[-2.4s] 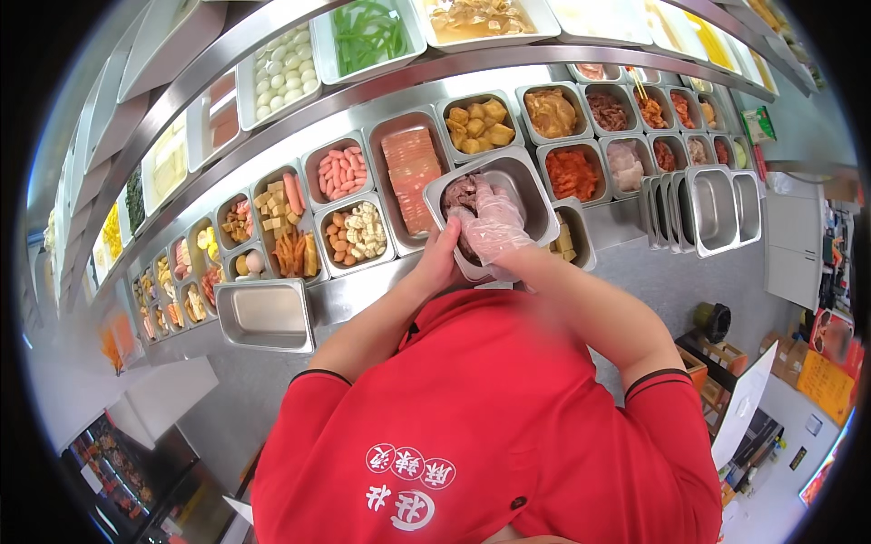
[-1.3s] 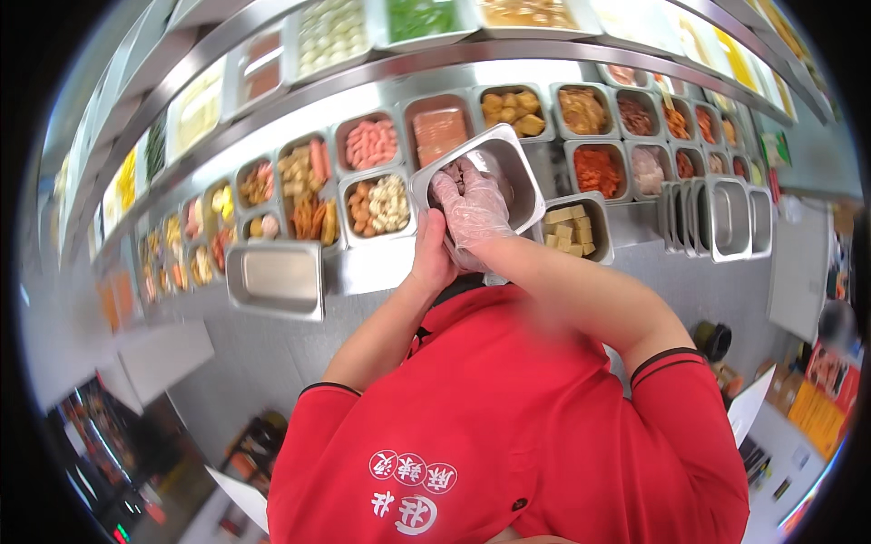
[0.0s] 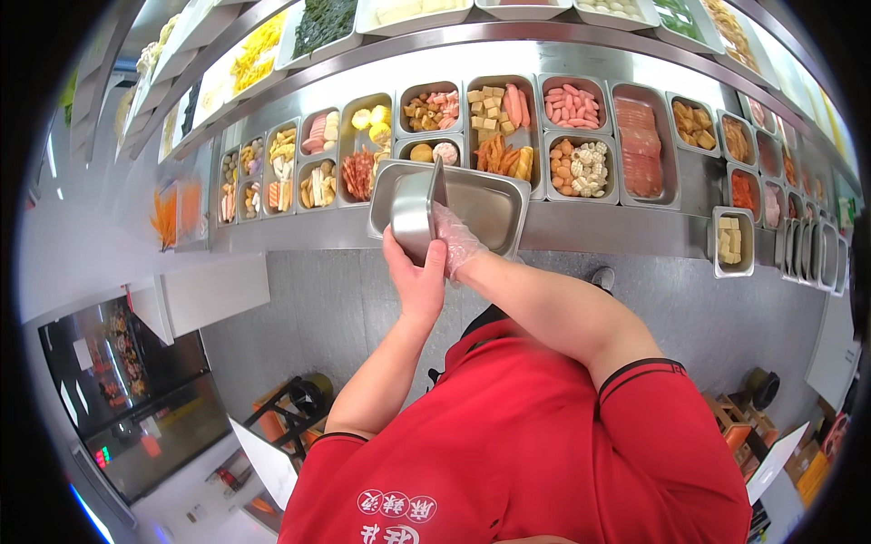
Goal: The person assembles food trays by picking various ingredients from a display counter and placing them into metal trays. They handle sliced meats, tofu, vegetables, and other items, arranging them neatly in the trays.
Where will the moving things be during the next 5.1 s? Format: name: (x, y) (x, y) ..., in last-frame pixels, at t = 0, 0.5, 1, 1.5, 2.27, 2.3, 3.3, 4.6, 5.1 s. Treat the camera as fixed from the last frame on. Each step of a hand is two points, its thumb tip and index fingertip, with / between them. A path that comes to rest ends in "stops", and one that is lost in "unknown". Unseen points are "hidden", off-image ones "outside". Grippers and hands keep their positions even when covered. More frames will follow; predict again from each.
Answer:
square metal tray with dark sliced meat: (416, 214) (421, 207) (424, 214) (420, 212) (405, 216) (402, 218) (656, 234) (659, 214) (652, 214)
left hand: (441, 241)/(395, 220) (450, 235)/(394, 207) (456, 235)/(402, 217) (452, 234)/(396, 219) (433, 239)/(391, 231) (431, 241)/(391, 231) (635, 243)/(644, 221) (641, 212)/(641, 203) (632, 215)/(633, 204)
right hand: (418, 199)/(402, 202) (432, 186)/(412, 194) (430, 195)/(417, 205) (425, 195)/(413, 203) (400, 208)/(395, 216) (394, 212)/(391, 219) (751, 231)/(756, 205) (709, 248)/(705, 225) (734, 243)/(734, 225)

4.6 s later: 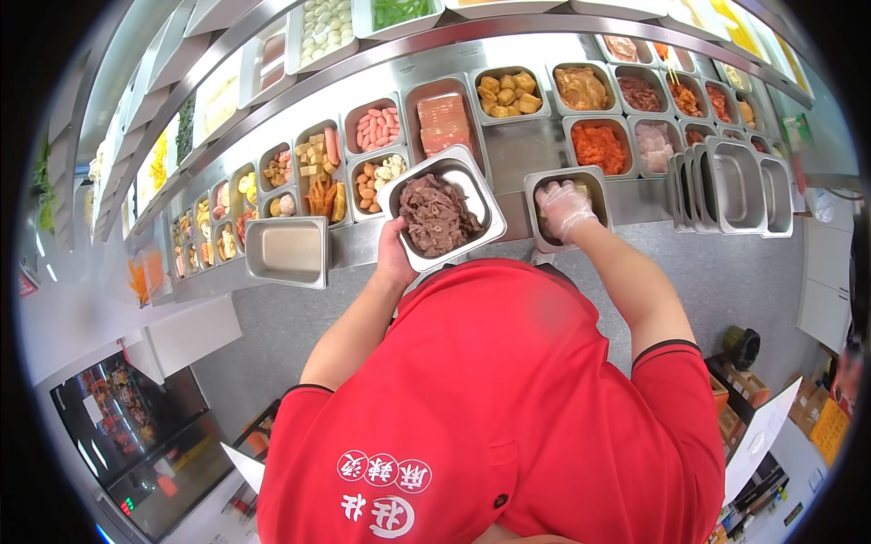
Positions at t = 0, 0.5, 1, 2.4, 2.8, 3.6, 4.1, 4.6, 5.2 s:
square metal tray with dark sliced meat: (442, 208) (436, 210) (436, 210) (436, 211) (434, 211) (459, 202) (453, 204) stops
large handful of tofu cubes: (560, 212) (560, 212) (560, 206) (556, 201) (556, 200) (474, 176) (471, 188) stops
left hand: (402, 216)/(426, 202) (394, 221)/(420, 206) (395, 221)/(420, 205) (394, 220)/(422, 204) (391, 220)/(417, 206) (426, 207)/(453, 197) (415, 212)/(439, 200) (405, 219)/(427, 204) unknown
right hand: (557, 221)/(547, 196) (577, 208)/(575, 187) (557, 219)/(560, 204) (549, 214)/(541, 200) (550, 209)/(540, 197) (475, 198)/(464, 177) (536, 182)/(541, 149) (573, 206)/(574, 175) (573, 210)/(570, 186)

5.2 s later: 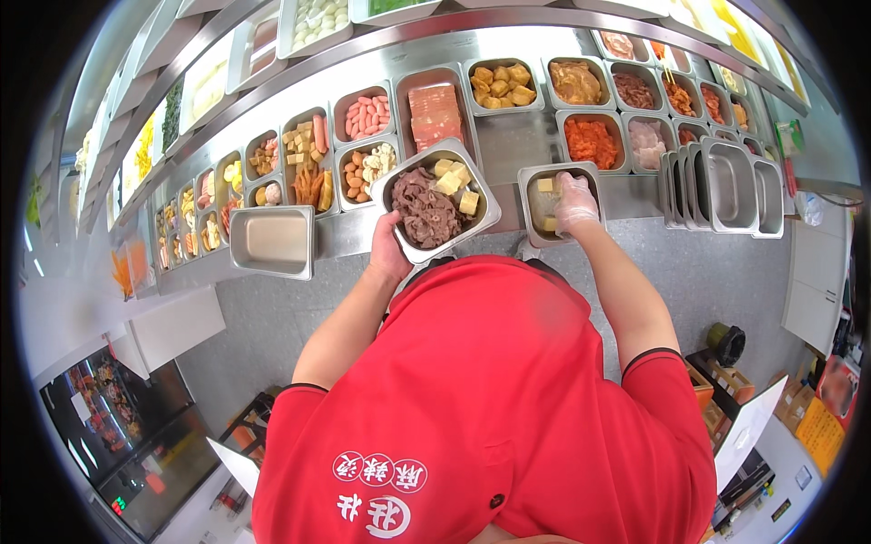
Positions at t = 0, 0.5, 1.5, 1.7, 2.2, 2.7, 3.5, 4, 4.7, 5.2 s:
square metal tray with dark sliced meat: (438, 197) (444, 195) (459, 196) (457, 196) (432, 192) (438, 194) (438, 187) (442, 187) (446, 188) (446, 168)
large handful of tofu cubes: (458, 181) (464, 179) (476, 180) (474, 180) (451, 176) (457, 178) (458, 171) (462, 173) (468, 175) (459, 152)
small handful of tofu cubes: (568, 190) (573, 178) (477, 169) (479, 171) (455, 169) (462, 172) (464, 166) hidden hidden hidden
small handful of tofu cubes: (547, 204) (547, 204) hidden hidden (542, 201) (564, 200) (559, 184) (459, 166) (460, 167) hidden
right hand: (563, 203)/(561, 179) (562, 187)/(570, 157) (476, 170)/(474, 144) (475, 171)/(474, 144) (547, 211)/(546, 181) (566, 201)/(569, 184) (548, 201)/(553, 169) (460, 184)/(463, 147) (540, 171)/(548, 139) (583, 211)/(591, 217)

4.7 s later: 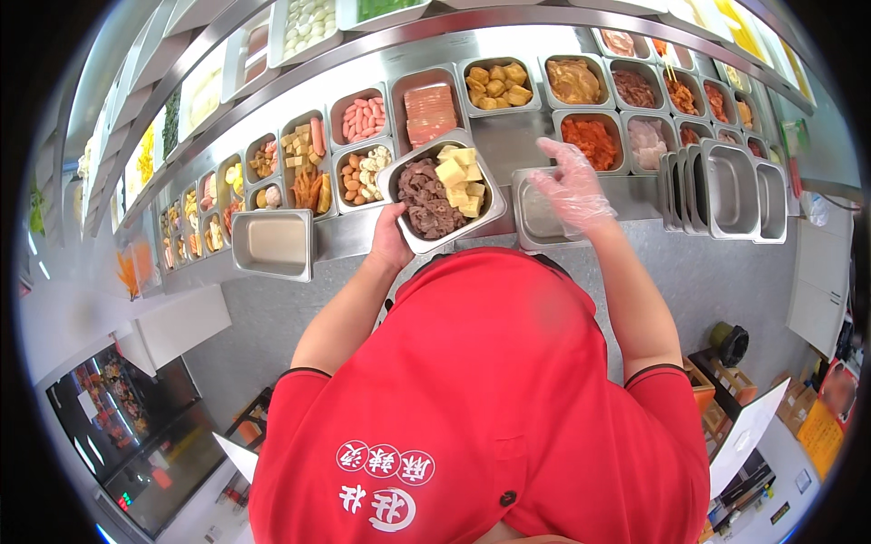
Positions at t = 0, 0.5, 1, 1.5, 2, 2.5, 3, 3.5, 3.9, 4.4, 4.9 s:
square metal tray with dark sliced meat: (441, 192) (449, 169) (504, 146) (516, 149) stops
square metal tofu tray: (554, 207) (547, 209) (600, 229) (601, 241) stops
large handful of tofu cubes: (463, 178) (460, 153) (518, 135) (530, 144) stops
left hand: (403, 203)/(424, 190) (411, 191)/(416, 178) (467, 150)/(470, 148) (479, 148)/(478, 147) (483, 146)/(482, 144) (484, 150)/(485, 148) (478, 183)/(480, 179) (473, 183)/(477, 180) (470, 187)/(478, 182) (488, 150)/(493, 145) (481, 127)/(486, 123)
right hand: (533, 176)/(542, 143) (581, 212)/(589, 219) (623, 250)/(622, 258) (617, 270)/(614, 281) (616, 274)/(613, 282) (615, 273)/(612, 283) (616, 277)/(615, 281) (614, 275)/(611, 283) (613, 273)/(611, 281) (617, 267)/(615, 275) (617, 274)/(614, 284)

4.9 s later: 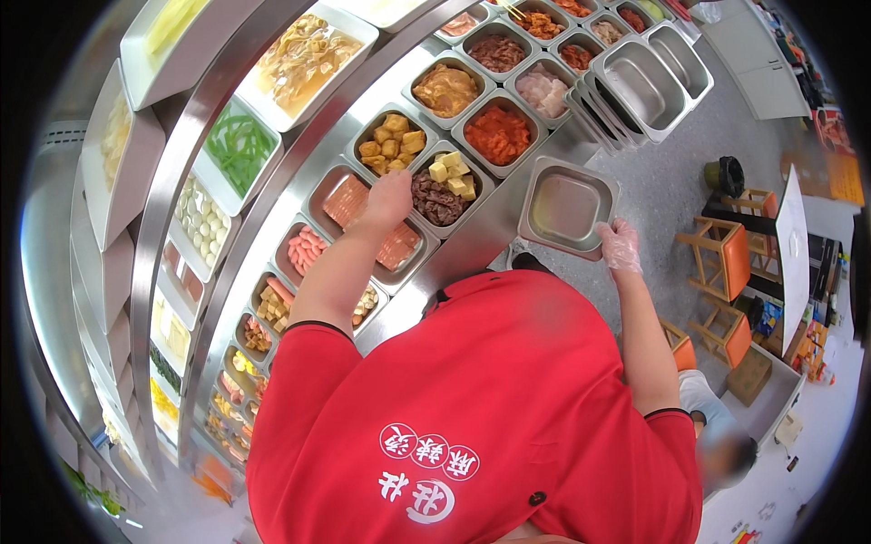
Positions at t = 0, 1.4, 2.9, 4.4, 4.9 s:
square metal tofu tray: (569, 207) (561, 212) (638, 214) (389, 348) (389, 348)
left hand: (403, 189)/(404, 183) (417, 176)/(411, 168) (593, 229)/(580, 236) (402, 365)/(416, 361) (411, 206)/(404, 197)
right hand: (599, 224)/(602, 233) (587, 230)/(591, 236) (647, 223)/(648, 228) (520, 137)/(521, 136) (510, 119)/(507, 116)

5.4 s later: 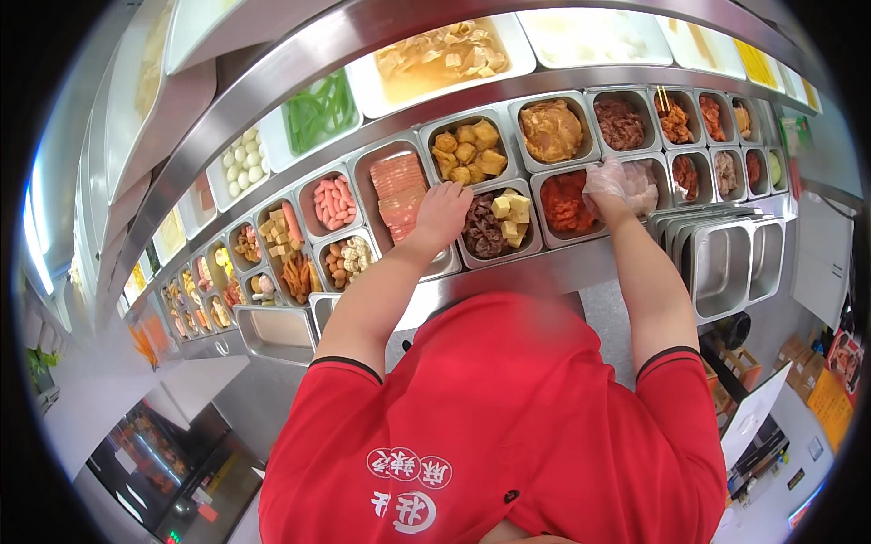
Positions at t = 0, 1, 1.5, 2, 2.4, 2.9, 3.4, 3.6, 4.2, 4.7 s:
left hand: (457, 206)/(466, 192) (448, 195)/(463, 187) (444, 192)/(460, 184) (444, 195)/(460, 188) (444, 197)/(460, 190) (442, 199)/(460, 191) stops
right hand: (593, 163)/(596, 162) (526, 192)/(519, 189) (521, 188)/(520, 188) (515, 187)/(521, 187) (523, 195)/(521, 191) (517, 192)/(517, 188) (511, 184)/(519, 187) (534, 169)/(535, 169) (593, 177)/(596, 171) (594, 208)/(595, 194)

